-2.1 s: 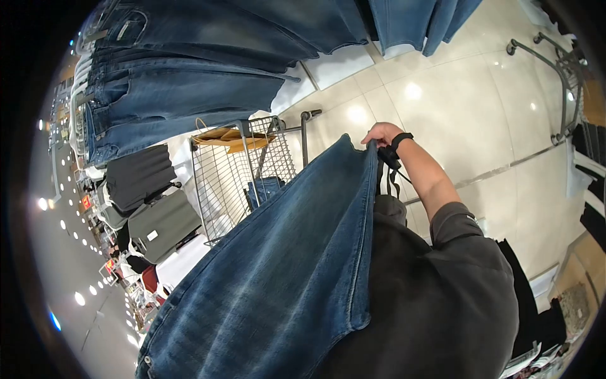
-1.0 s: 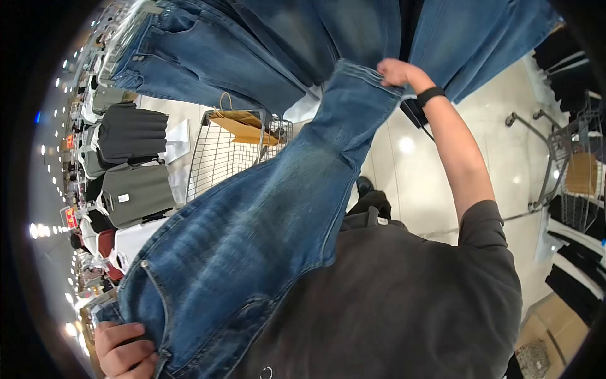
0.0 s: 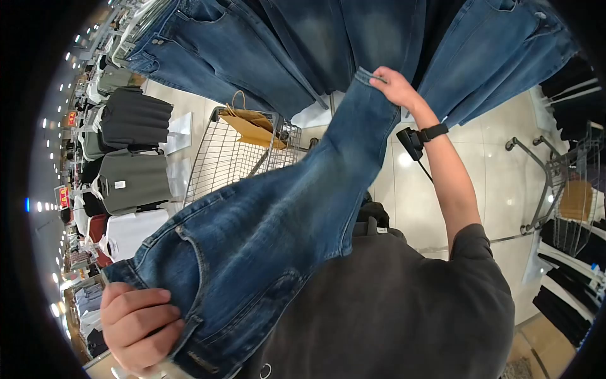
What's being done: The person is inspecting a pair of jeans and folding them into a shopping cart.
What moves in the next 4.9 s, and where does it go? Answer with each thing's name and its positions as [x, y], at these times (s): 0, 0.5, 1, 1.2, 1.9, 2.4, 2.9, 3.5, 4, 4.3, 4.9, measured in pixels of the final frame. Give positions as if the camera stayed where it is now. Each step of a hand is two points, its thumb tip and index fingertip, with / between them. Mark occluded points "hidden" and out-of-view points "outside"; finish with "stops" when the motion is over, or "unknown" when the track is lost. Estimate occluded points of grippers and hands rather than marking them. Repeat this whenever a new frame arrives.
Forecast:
faded blue jeans: [270, 223] [272, 228] [249, 266] [244, 257] [285, 198] [275, 134] [216, 111] [250, 184] [308, 188] [311, 185] [320, 173]
left hand: [187, 349]/[174, 328] [158, 330]/[147, 319] [148, 315]/[133, 317] [119, 281]/[103, 271] [168, 91]/[164, 63] [153, 59]/[146, 35] unknown
right hand: [372, 86]/[374, 82] [419, 131]/[425, 120] [344, 235]/[323, 224] [338, 235]/[316, 224] [354, 261]/[330, 256] [362, 177]/[347, 169] [346, 137]/[343, 143] [329, 244]/[310, 206] [336, 169]/[322, 166] [352, 165]/[336, 159] [361, 153]/[341, 147]

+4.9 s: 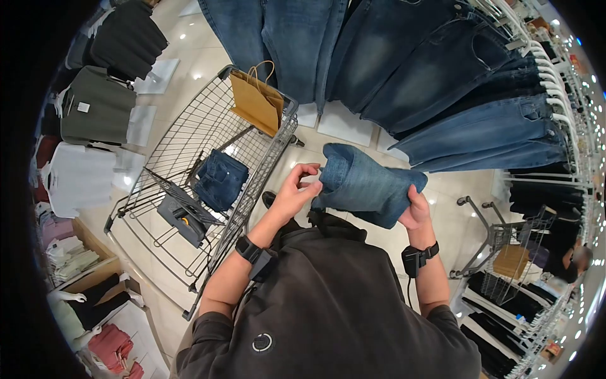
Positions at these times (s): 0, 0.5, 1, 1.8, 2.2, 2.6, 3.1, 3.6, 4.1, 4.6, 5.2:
faded blue jeans: [366, 187] [368, 193] [368, 188] [361, 187] [355, 188] [349, 187] [327, 174] [330, 176] [338, 179] [342, 221] [346, 229]
left hand: [321, 183]/[323, 173] [328, 196]/[328, 184] [322, 192]/[320, 190] [334, 210]/[343, 198] [323, 183]/[320, 182] [308, 180]/[306, 181] [288, 167]/[280, 159] [293, 170]/[291, 150] [286, 176]/[283, 154] [329, 265]/[341, 259] [310, 262]/[319, 254]
right hand: [414, 185]/[390, 172] [418, 193]/[394, 183] [417, 181]/[395, 171] [414, 175]/[393, 169] [392, 180]/[376, 175] [387, 177]/[378, 175] [367, 169]/[362, 165] [373, 165]/[370, 157] [396, 169]/[393, 162] [413, 242]/[413, 237] [410, 242]/[416, 233]

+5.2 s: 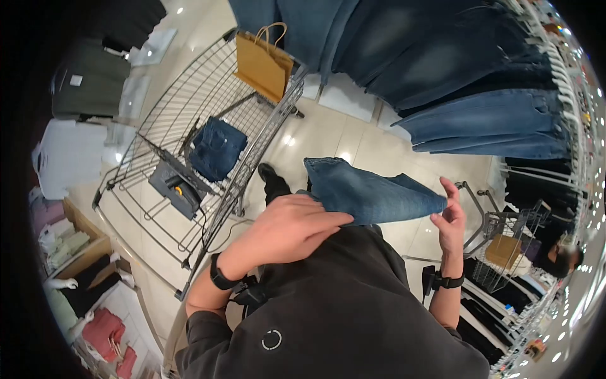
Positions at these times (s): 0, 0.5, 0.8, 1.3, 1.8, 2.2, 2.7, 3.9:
faded blue jeans: [369, 194] [389, 281] [379, 317] [379, 316] [371, 175] [356, 187] [357, 183] [338, 194]
left hand: [333, 230]/[346, 219] [274, 372]/outside outside [340, 222]/[361, 199] [331, 225]/[341, 212] [326, 239]/[337, 228] [331, 215]/[341, 204] [320, 232]/[330, 224]
right hand: [430, 214]/[437, 205] [483, 314]/[494, 294] [483, 338]/[483, 329] [490, 351]/[490, 343] [433, 121]/[433, 123] [410, 137]/[394, 129] [422, 199]/[397, 178] [390, 218]/[374, 183]

